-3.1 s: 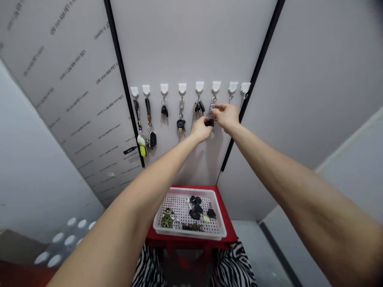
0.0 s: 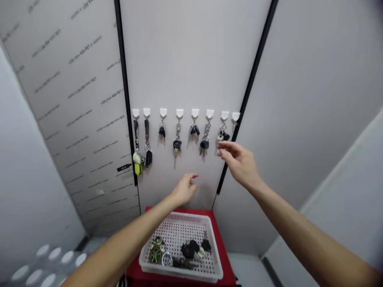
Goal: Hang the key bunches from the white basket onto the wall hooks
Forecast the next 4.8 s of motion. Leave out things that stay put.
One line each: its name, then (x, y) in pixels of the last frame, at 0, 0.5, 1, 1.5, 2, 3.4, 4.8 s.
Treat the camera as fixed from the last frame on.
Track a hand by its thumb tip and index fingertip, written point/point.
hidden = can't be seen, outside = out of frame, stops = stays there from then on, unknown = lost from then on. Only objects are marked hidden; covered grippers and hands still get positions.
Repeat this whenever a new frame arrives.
black keys on a small ring: hidden (191, 251) (185, 248) (184, 246) (194, 226) (231, 136) (231, 136)
left hand: (195, 185)/(198, 176) (188, 263)/(194, 247) (181, 249)/(186, 246) (183, 242)/(186, 233) (194, 229)/(195, 223) (187, 207)/(191, 202) (165, 150)/(163, 143)

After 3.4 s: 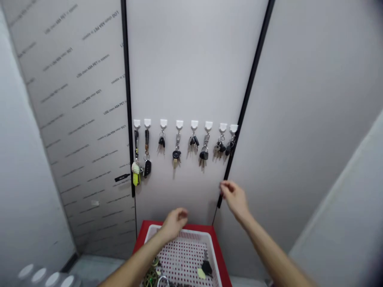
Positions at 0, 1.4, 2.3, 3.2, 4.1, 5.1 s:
keychain with neon yellow tag, bow and black strap: (136, 170) (136, 170) (136, 163) (160, 228) (174, 247) (174, 247)
black car fob with black and brown strap: (147, 163) (147, 163) (143, 154) hidden hidden hidden
small bunch of black-headed keys: (162, 142) (162, 142) (164, 128) hidden hidden hidden
round black-headed key bunch with silver clasp: (177, 154) (177, 154) (177, 154) (177, 154) (191, 149) (183, 125)
bunch of several black keys on a ring: (194, 141) (194, 141) (194, 141) (194, 141) (198, 141) (193, 120)
dark key bunch with long silver clip: (204, 154) (203, 153) (202, 154) (202, 154) (211, 136) (202, 119)
left hand: (185, 221)/(189, 216) (163, 160)/(162, 153) (138, 132)/(138, 134) (183, 254)/(188, 246) (188, 142)/(189, 142) (185, 116)/(186, 118)
right hand: (221, 185)/(219, 184) (204, 159)/(203, 156) (157, 127)/(161, 131) (184, 249)/(179, 249) (202, 138)/(199, 143) (195, 113)/(194, 120)

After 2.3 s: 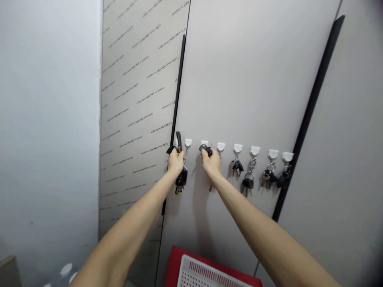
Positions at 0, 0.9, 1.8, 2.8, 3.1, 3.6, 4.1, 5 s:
keychain with neon yellow tag, bow and black strap: (178, 182) (199, 264) outside stops
round black-headed key bunch with silver clasp: (214, 177) (214, 177) (233, 174) (229, 149) (228, 246) hidden hidden hidden
bunch of several black keys on a ring: (237, 167) (237, 167) (244, 167) (242, 145) (245, 246) hidden hidden hidden
dark key bunch with long silver clip: (248, 182) (248, 182) (263, 164) (254, 146) (256, 243) hidden hidden hidden
black and silver keys on a large ring: (268, 177) (268, 177) (268, 177) (268, 177) (268, 177) (268, 177) (268, 177) (286, 159)
black keys on a small ring: (283, 179) (283, 179) (283, 179) (283, 179) (283, 179) (283, 179) (283, 179) (301, 157)
left hand: (182, 152)/(183, 154) outside (232, 167)/(234, 166) (234, 141)/(235, 143) (236, 232)/(236, 234) outside (267, 198)/(260, 192) (287, 148)/(286, 152)
right hand: (203, 149)/(204, 153) outside (252, 165)/(246, 169) (247, 139)/(245, 146) (243, 232)/(245, 244) outside outside (310, 153)/(305, 154)

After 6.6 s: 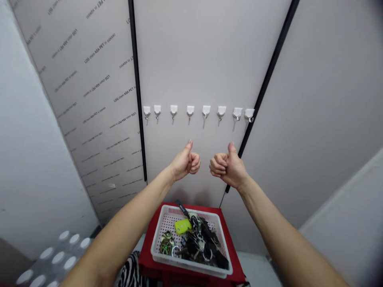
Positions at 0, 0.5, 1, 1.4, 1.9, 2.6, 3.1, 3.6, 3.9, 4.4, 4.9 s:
keychain with neon yellow tag, bow and black strap: (184, 225) (184, 225) (183, 224) (186, 221) (182, 219) (182, 207) (178, 196) (180, 194) (177, 198) (185, 215) (173, 213)
left hand: (191, 141)/(191, 164) (188, 165)/(187, 185) (184, 210)/(182, 217) (186, 229)/(188, 219) (181, 232)/(180, 221) (182, 216)/(179, 209) (178, 205)/(176, 199) (182, 200)/(183, 197) (176, 209)/(174, 200) (188, 203)/(190, 196) (181, 187)/(183, 184)
right hand: (230, 142)/(228, 167) (209, 172)/(212, 192) (193, 218)/(194, 217) (195, 224)/(197, 226) (197, 226)/(199, 228) (196, 220)/(194, 221) (204, 217)/(204, 221) (187, 215)/(183, 210) (203, 197)/(197, 195) (189, 191)/(183, 192) (186, 180)/(182, 177)

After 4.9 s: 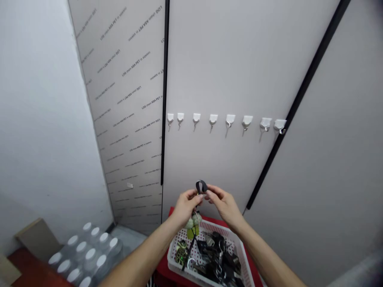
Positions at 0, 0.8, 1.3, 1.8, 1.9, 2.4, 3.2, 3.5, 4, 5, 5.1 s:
keychain with neon yellow tag, bow and black strap: (194, 222) (183, 203) (167, 164) (168, 164) (166, 165) stops
black car fob with black and brown strap: hidden hidden hidden hidden hidden hidden hidden (194, 235) (191, 216) (200, 210) (197, 206)
left hand: (204, 197)/(205, 194) (181, 173)/(184, 174) (167, 136)/(167, 140) (170, 145)/(170, 143) (168, 146)/(168, 142) (191, 229)/(194, 222) (207, 256)/(205, 238) (192, 230)/(193, 223) (188, 211)/(186, 208) (206, 220)/(207, 213) (204, 210)/(206, 207)
right hand: (209, 190)/(204, 186) (177, 158)/(179, 157) (167, 125)/(168, 127) (171, 138)/(172, 140) (176, 152)/(176, 153) (216, 241)/(214, 238) (227, 256)/(223, 248) (231, 258)/(223, 251) (230, 262)/(219, 255) (193, 201)/(191, 197) (189, 196)/(187, 191)

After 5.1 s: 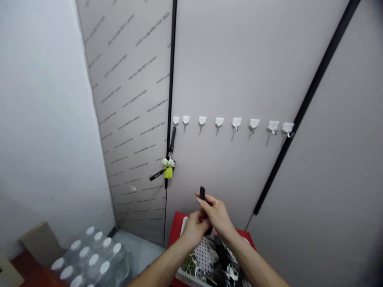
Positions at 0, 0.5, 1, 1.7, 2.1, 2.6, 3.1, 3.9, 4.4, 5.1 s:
black car fob with black and brown strap: (205, 211) (186, 176) (184, 162) (182, 157) stops
small bunch of black-headed keys: hidden hidden hidden hidden hidden hidden hidden (205, 242) (204, 241) (211, 230)
left hand: (213, 215)/(215, 212) (188, 169)/(190, 176) (184, 144)/(189, 150) (191, 207)/(194, 200) (215, 266)/(217, 254) (208, 248)/(210, 250) (205, 236)/(205, 238) (205, 239)/(202, 225) (202, 234)/(199, 223) (213, 236)/(215, 238)
right hand: (198, 200)/(195, 196) (183, 154)/(182, 159) (182, 133)/(181, 139) (208, 210)/(205, 208) (225, 261)/(221, 250) (229, 251)/(224, 241) (222, 270)/(214, 252) (219, 262)/(212, 248) (216, 248)/(216, 251) (216, 222)/(218, 230)

